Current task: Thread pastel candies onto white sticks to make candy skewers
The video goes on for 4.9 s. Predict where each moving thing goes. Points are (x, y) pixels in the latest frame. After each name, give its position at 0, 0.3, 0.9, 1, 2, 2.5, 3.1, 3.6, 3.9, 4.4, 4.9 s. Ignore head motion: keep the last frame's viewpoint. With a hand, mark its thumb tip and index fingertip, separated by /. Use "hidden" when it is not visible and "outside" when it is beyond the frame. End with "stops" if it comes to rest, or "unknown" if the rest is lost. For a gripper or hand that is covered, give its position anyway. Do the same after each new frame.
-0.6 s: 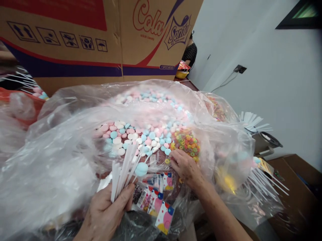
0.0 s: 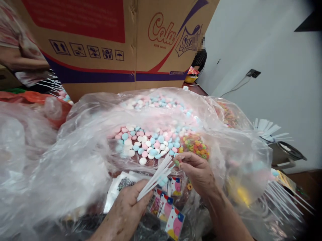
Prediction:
bunch of white sticks: (156, 177) (155, 177) (149, 178) (143, 177) (110, 168) (113, 168) (133, 169) (134, 168) (135, 168) (136, 169) (120, 161)
candy skewer: (163, 180) (162, 181) (156, 187) (153, 182) (129, 167) (130, 167) (141, 170) (142, 170) (144, 169) (143, 172) (138, 162)
green ring candy: (177, 163) (175, 163) hidden hidden (131, 161) (132, 161) (144, 166) (145, 165) (146, 163) (143, 161) (139, 159)
pink round candy: hidden hidden hidden hidden hidden hidden (153, 149) (153, 151) (152, 152) (147, 153) (141, 153)
blue round candy: hidden hidden hidden hidden hidden hidden (156, 146) (155, 148) (154, 150) (148, 161) (142, 150)
left hand: (153, 188)/(149, 207) (152, 189)/(151, 206) (150, 193)/(144, 214) (145, 190)/(140, 213) (123, 180)/(119, 200) (125, 181)/(121, 198) (131, 183)/(128, 199) (134, 182)/(133, 194) (137, 182)/(134, 203) (137, 183)/(131, 205) (132, 177)/(129, 195)
right hand: (179, 165)/(179, 159) (177, 166)/(177, 160) (160, 185)/(154, 180) (163, 175)/(157, 160) (146, 155)/(143, 156) (147, 157)/(144, 159) (155, 149)/(155, 144) (154, 151)/(153, 148) (154, 153)/(151, 148) (151, 162)/(142, 157) (160, 169)/(157, 145)

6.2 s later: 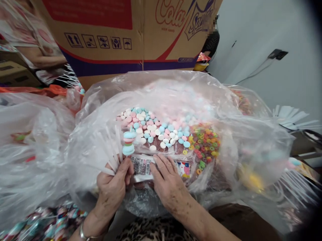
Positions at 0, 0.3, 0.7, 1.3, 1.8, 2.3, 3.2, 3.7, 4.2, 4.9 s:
bunch of white sticks: (114, 158) (114, 149) (127, 153) (128, 152) (132, 156) (139, 158) (154, 161) (164, 163) (164, 165) (157, 167)
candy skewer: (128, 147) (130, 145) (145, 150) (143, 151) (148, 154) (156, 158) (167, 164) (172, 168) (172, 168) (169, 175)
stack of printed candy wrappers: (148, 168) (153, 168) (157, 167) stops
green ring candy: (128, 145) (130, 142) (145, 148) (144, 149) (149, 151) (157, 156) (169, 161) (174, 165) (174, 166) (169, 174)
pink round candy: (129, 140) (131, 137) (147, 143) (146, 144) (151, 146) (159, 151) (172, 157) (178, 162) (177, 162) (172, 173)
blue round candy: (129, 135) (132, 133) (148, 138) (147, 140) (153, 142) (162, 147) (175, 154) (181, 159) (180, 160) (176, 172)
red ring candy: hidden hidden hidden hidden hidden hidden hidden (188, 150) (185, 154) (163, 149)
left hand: (129, 157)/(131, 169) (132, 156)/(132, 168) (144, 162)/(143, 179) (141, 164)/(140, 177) (147, 166)/(145, 184) (153, 171)/(150, 189) (160, 173)/(155, 194) (163, 176)/(157, 193) (163, 177)/(158, 194) (161, 179)/(155, 197)
right hand: (156, 177)/(149, 165) (155, 183)/(153, 168) (177, 149)/(170, 149) (173, 148)/(171, 151) (200, 147)/(198, 151) (205, 149)/(200, 148) (197, 150)/(198, 151) (188, 154)/(188, 147) (187, 157)/(183, 153) (182, 172)/(177, 166)

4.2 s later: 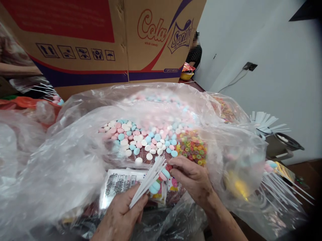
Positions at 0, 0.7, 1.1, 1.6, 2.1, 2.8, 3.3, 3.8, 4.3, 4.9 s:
bunch of white sticks: (148, 181) (140, 185) (103, 175) (106, 179) (110, 175) (125, 176) (134, 175) (134, 175) (131, 175) (118, 173)
candy skewer: (156, 184) (152, 194) (122, 178) (123, 179) (127, 179) (136, 179) (142, 179) (142, 179) (141, 179) (133, 174)
green ring candy: (158, 181) (153, 192) (124, 175) (125, 176) (128, 176) (138, 176) (144, 176) (144, 176) (142, 175) (134, 171)
pink round candy: (163, 176) (156, 190) (126, 170) (128, 172) (132, 171) (142, 172) (147, 171) (148, 171) (146, 171) (138, 166)
blue round candy: (166, 173) (160, 189) (129, 167) (131, 168) (134, 168) (144, 168) (150, 168) (151, 169) (149, 168) (140, 163)
red ring candy: (170, 167) (146, 163) (132, 161) (134, 163) (138, 162) (147, 164) (152, 163) (153, 163) (151, 163) (143, 158)
left hand: (146, 196)/(140, 217) (143, 199)/(136, 222) (118, 191)/(108, 217) (117, 192)/(108, 218) (120, 192)/(112, 217) (127, 191)/(118, 216) (133, 190)/(126, 212) (133, 190)/(128, 211) (131, 189)/(122, 213) (126, 187)/(119, 211)
right hand: (171, 170)/(166, 166) (164, 190)/(159, 183) (163, 155)/(157, 156) (156, 153)/(152, 154) (155, 159)/(150, 163) (154, 155)/(159, 153) (156, 156)/(161, 153) (158, 155)/(159, 153) (164, 162)/(155, 163) (167, 157)/(162, 158)

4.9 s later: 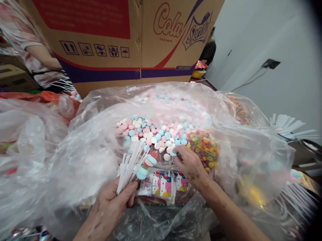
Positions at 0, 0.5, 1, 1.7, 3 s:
bunch of white sticks: (130, 167) (132, 166) (139, 171) (140, 172) (145, 171)
candy skewer: (144, 170) (146, 170) (149, 175) (151, 175) (154, 173)
green ring candy: (145, 167) (147, 167) (150, 172) (153, 173) (156, 172)
pink round candy: (149, 163) (151, 163) (154, 168) (157, 168) (159, 168)
blue round candy: (151, 159) (153, 160) (157, 165) (160, 166) (161, 164)
red ring candy: (154, 155) (156, 155) (160, 160) (162, 161) hidden
left hand: (138, 182)/(131, 203) (138, 182)/(131, 203) (140, 187)/(133, 207) (141, 187)/(133, 207) (145, 183)/(142, 199)
right hand: (178, 156)/(173, 156) (168, 158)/(164, 159) (173, 156)/(166, 156) (170, 159)/(165, 161) (167, 160)/(161, 152)

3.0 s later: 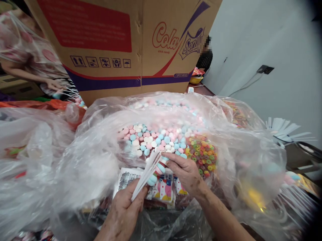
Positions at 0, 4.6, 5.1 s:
bunch of white sticks: (146, 174) hidden (189, 172)
left hand: (146, 186)/(143, 202) (45, 195)/(60, 189) (67, 198)/(76, 209)

